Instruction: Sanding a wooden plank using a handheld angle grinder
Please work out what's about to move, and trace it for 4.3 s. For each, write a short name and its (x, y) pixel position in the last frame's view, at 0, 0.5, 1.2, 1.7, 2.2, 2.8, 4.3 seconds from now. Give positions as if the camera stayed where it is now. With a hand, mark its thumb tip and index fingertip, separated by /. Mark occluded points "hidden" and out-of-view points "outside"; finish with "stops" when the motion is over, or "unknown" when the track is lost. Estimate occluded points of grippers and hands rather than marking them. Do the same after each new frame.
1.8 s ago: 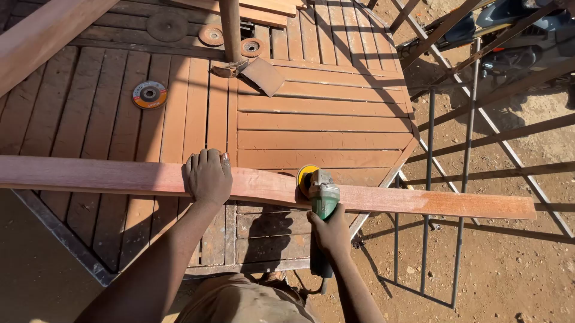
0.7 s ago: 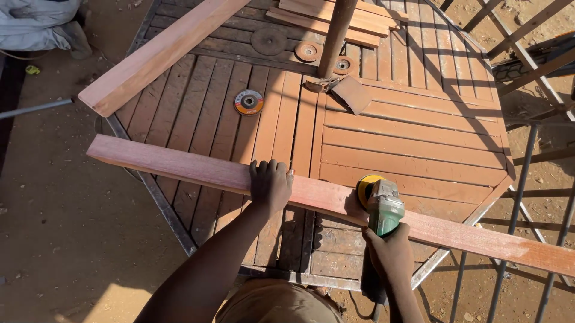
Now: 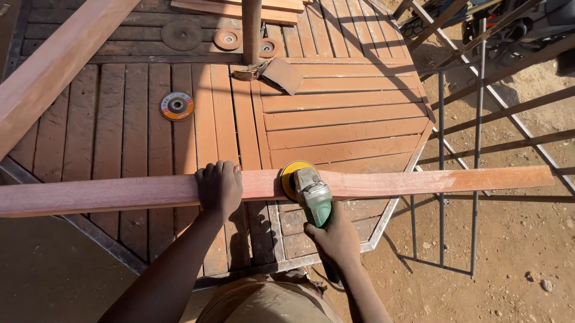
long pinkish wooden plank: (265, 184) (276, 183) (307, 183) (310, 184) (308, 184) stops
green angle grinder with yellow disc: (316, 203) (372, 213) (516, 198) (443, 200) (536, 196) (480, 183) (459, 197)
left hand: (236, 169)/(231, 176) (250, 163)/(244, 169) (358, 190)/(335, 170) (359, 196)/(351, 174) (360, 197)/(354, 174) (359, 202)/(350, 174) (358, 201)/(350, 175)
right hand: (307, 228)/(329, 215) (356, 226)/(379, 226) (502, 209)/(524, 212) (445, 224)/(458, 207) (517, 205)/(544, 208) (479, 201)/(490, 194) (461, 219)/(475, 208)

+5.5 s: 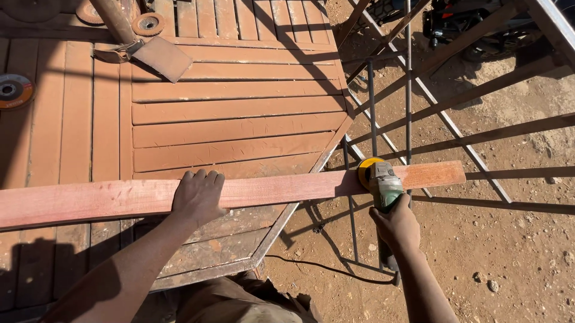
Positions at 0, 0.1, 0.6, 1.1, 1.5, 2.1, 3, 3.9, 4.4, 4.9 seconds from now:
long pinkish wooden plank: (144, 197) (144, 197) (141, 197) (129, 202) (133, 201) (135, 199) (102, 200) (92, 201) (85, 202) (111, 200)
green angle grinder with yellow disc: (386, 193) (414, 193) (308, 195) (354, 197) (260, 203) (354, 217) (225, 197) (143, 213) (155, 230) (254, 229)
left hand: (218, 204)/(218, 182) (219, 205)/(219, 181) (224, 207)/(219, 180) (161, 187)/(142, 180) (160, 183)/(145, 181) (156, 183)/(143, 183) (71, 177)/(65, 172) (49, 182)/(53, 183) (46, 183)/(47, 186) (50, 181)/(55, 184)
right hand: (372, 210)/(396, 206) (396, 207)/(423, 205) (304, 219)/(320, 204) (338, 217)/(364, 213) (252, 231)/(274, 214) (334, 236)/(360, 236) (211, 220)/(241, 205) (126, 247)/(160, 221) (133, 264)/(171, 235) (234, 249)/(262, 249)

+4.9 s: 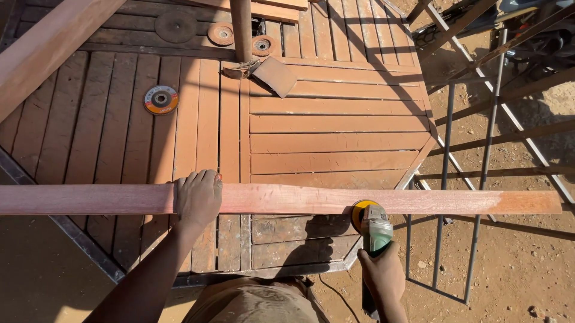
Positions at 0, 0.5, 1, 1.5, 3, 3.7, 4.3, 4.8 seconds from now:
long pinkish wooden plank: (256, 198) (259, 199) (262, 199) (261, 198) (255, 196) (207, 196) (208, 197) (217, 199)
green angle grinder with yellow disc: (377, 236) (322, 223) (368, 225) (345, 220) (341, 206) (257, 207) (233, 212) (263, 216)
left hand: (218, 179)/(216, 181) (212, 181)/(211, 176) (213, 179)/(212, 175) (213, 180)/(212, 174) (212, 167)/(212, 174) (174, 170)/(187, 169) (151, 175)/(147, 181) (151, 179)/(148, 184)
right hand: (361, 252)/(383, 254) (320, 250)/(336, 234) (357, 245)/(378, 241) (339, 243)/(355, 230) (329, 224)/(352, 221) (242, 235)/(269, 221) (216, 239)/(245, 225) (244, 241)/(273, 236)

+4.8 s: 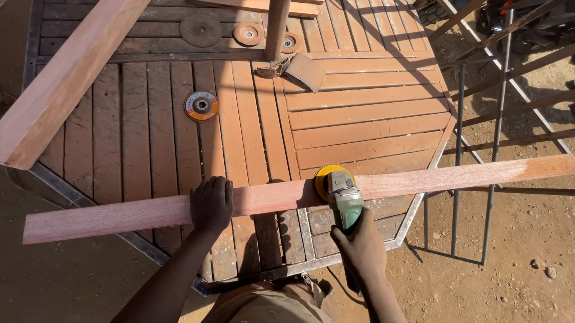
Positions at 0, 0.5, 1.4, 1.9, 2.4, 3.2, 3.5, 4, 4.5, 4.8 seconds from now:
long pinkish wooden plank: (292, 195) (311, 195) (256, 211) (261, 209) (303, 206) (305, 196) (304, 195) (310, 195) (323, 197) (324, 197)
green angle grinder with yellow disc: (347, 205) (407, 246) (368, 258) (392, 269) (482, 259) (439, 215) (450, 219) (512, 225) (475, 225) (524, 230)
left hand: (229, 184)/(225, 189) (310, 211)/(316, 179) (186, 238)/(192, 203) (291, 228)/(284, 192) (387, 189)/(378, 189) (386, 195)/(377, 193) (384, 198)/(376, 193) (384, 198)/(378, 190) (387, 199)/(377, 194) (386, 200)/(378, 196)
right hand: (334, 229)/(359, 222) (392, 257)/(403, 259) (354, 267)/(361, 264) (386, 283)/(371, 277) (476, 272)/(463, 263) (438, 233)/(448, 216) (447, 234)/(458, 224) (497, 232)/(516, 236) (468, 241)/(484, 239) (509, 236)/(529, 240)

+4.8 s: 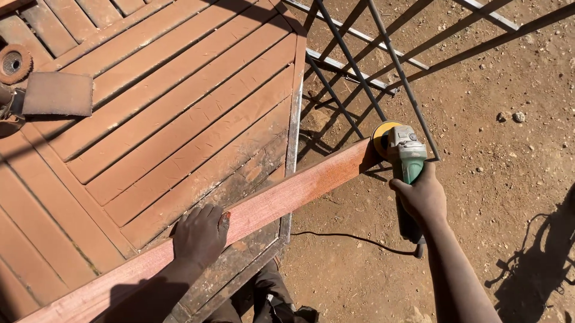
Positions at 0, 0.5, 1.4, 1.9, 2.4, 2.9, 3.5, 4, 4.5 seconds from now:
long pinkish wooden plank: (99, 296) (103, 293) (104, 289) (102, 289) (105, 287) (110, 285) (103, 287) (103, 291) (94, 303)
green angle grinder with yellow disc: (409, 164) (370, 181) (414, 174) (413, 179) (397, 194) (373, 200) (368, 180) (358, 178) (353, 206)
right hand: (392, 182)/(419, 173) (360, 208)/(382, 192) (396, 193)/(424, 183) (394, 201)/(423, 192) (383, 218)/(408, 207) (357, 221)/(383, 212) (350, 191)/(377, 188) (343, 194)/(368, 187) (333, 219)/(363, 210)

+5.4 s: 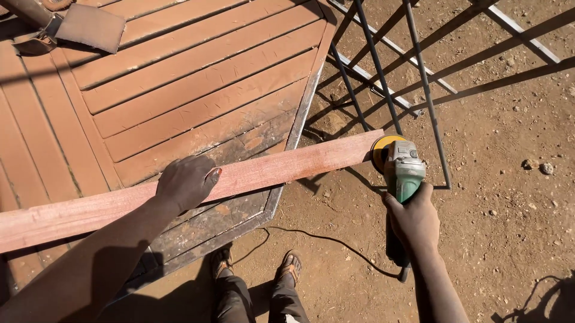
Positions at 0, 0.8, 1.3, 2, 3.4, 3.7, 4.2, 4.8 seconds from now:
green angle grinder with yellow disc: (406, 179) (410, 184) (379, 176) (401, 174) (356, 182) (344, 174) (378, 164) (329, 171)
right hand: (386, 196)/(417, 190) (389, 199)/(421, 197) (354, 187)/(384, 188) (379, 188)/(410, 188) (339, 205)/(369, 195) (326, 199)/(357, 185) (358, 183)/(389, 177) (324, 198)/(347, 179)

